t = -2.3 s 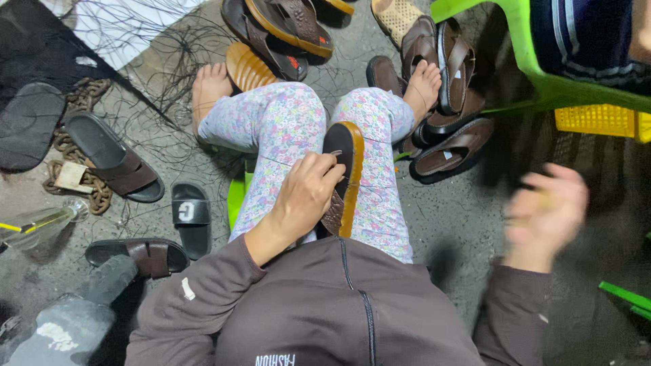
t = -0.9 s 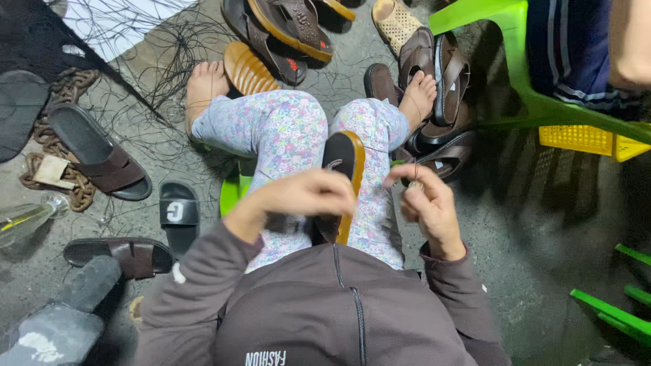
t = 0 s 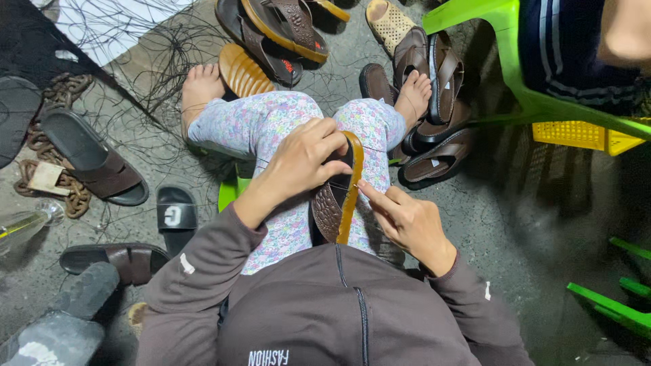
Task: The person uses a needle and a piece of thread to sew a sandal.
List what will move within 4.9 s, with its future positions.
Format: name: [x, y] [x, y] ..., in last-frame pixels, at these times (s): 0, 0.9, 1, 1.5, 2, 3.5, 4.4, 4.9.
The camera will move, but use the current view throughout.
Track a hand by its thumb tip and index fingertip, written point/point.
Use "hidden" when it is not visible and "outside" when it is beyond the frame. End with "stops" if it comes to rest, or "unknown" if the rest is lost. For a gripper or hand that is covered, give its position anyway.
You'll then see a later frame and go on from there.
wooden-handled sewing needle: [374, 201] [365, 192] [367, 193] [374, 194] [374, 194] [395, 211] [480, 209] [432, 206]
black sewing thread: [341, 187] [338, 181] [337, 181] [353, 207] [341, 185] [361, 203] [401, 190] [378, 183]
left hand: [352, 169]/[341, 152] [356, 170]/[342, 151] [355, 171]/[342, 154] [354, 221]/[351, 223] [335, 191]/[344, 180] [345, 193]/[349, 194] [336, 185]/[343, 185] [335, 180]/[339, 184]
right hand: [378, 207]/[360, 187] [372, 199]/[354, 186] [372, 197]/[355, 186] [377, 201]/[361, 189] [377, 201]/[361, 189] [368, 209]/[370, 200] [489, 188]/[476, 185] [401, 201]/[408, 180]

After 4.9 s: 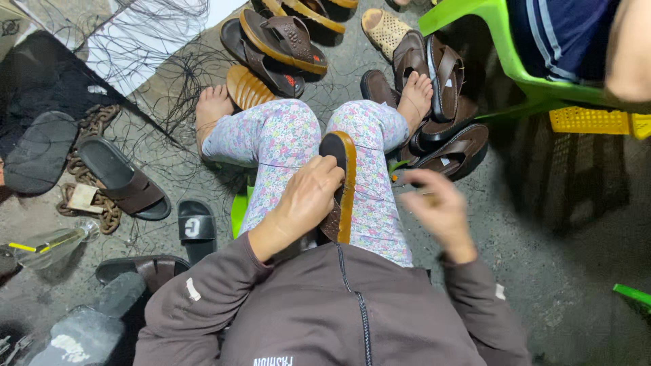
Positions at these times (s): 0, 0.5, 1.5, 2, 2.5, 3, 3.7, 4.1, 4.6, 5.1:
wooden-handled sewing needle: [430, 199] [378, 183] [417, 180] [371, 190] [381, 187] [365, 182] [369, 183] [370, 183] [421, 203] [394, 194]
black sewing thread: [374, 180] [341, 177] [286, 155] [314, 172] [334, 179] [332, 178] [345, 189] [336, 176] [371, 185] [363, 189]
left hand: [332, 180]/[336, 184] [284, 154]/[289, 163] [179, 90]/[181, 101] [283, 122]/[281, 114] [350, 159]/[339, 142] [352, 160]/[338, 141] [347, 198]/[347, 206] [330, 178]/[340, 169] [346, 173]/[342, 155] [334, 188]/[343, 183]
right hand: [399, 196]/[405, 175] [355, 187]/[357, 182] [416, 179]/[400, 164] [370, 196]/[355, 179] [384, 192]/[359, 179] [366, 189]/[352, 180] [371, 187]/[356, 180] [371, 186]/[355, 179] [419, 205]/[396, 190] [367, 194]/[368, 186]

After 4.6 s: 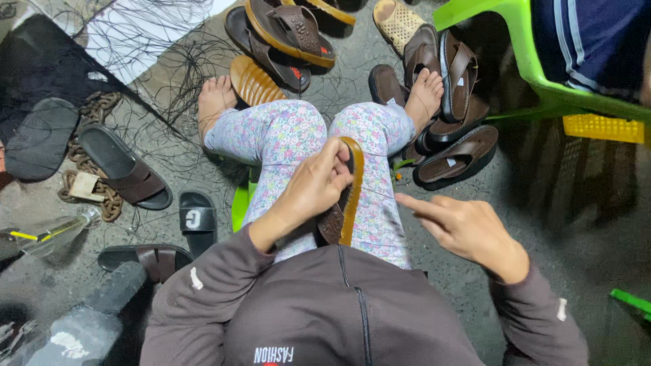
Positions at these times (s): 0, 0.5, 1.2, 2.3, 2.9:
wooden-handled sewing needle: [425, 215] [398, 203] [379, 214] [372, 209] [368, 215]
black sewing thread: [374, 193] [366, 195] [353, 205] [343, 197] [339, 203]
left hand: [349, 179]/[347, 161] [336, 193]/[346, 189] [348, 201]/[338, 197] [335, 200]/[337, 188] [336, 208]/[334, 196]
right hand: [422, 216]/[401, 199] [370, 201]/[371, 193] [368, 214]/[359, 200] [366, 213]/[362, 207] [363, 220]/[361, 214]

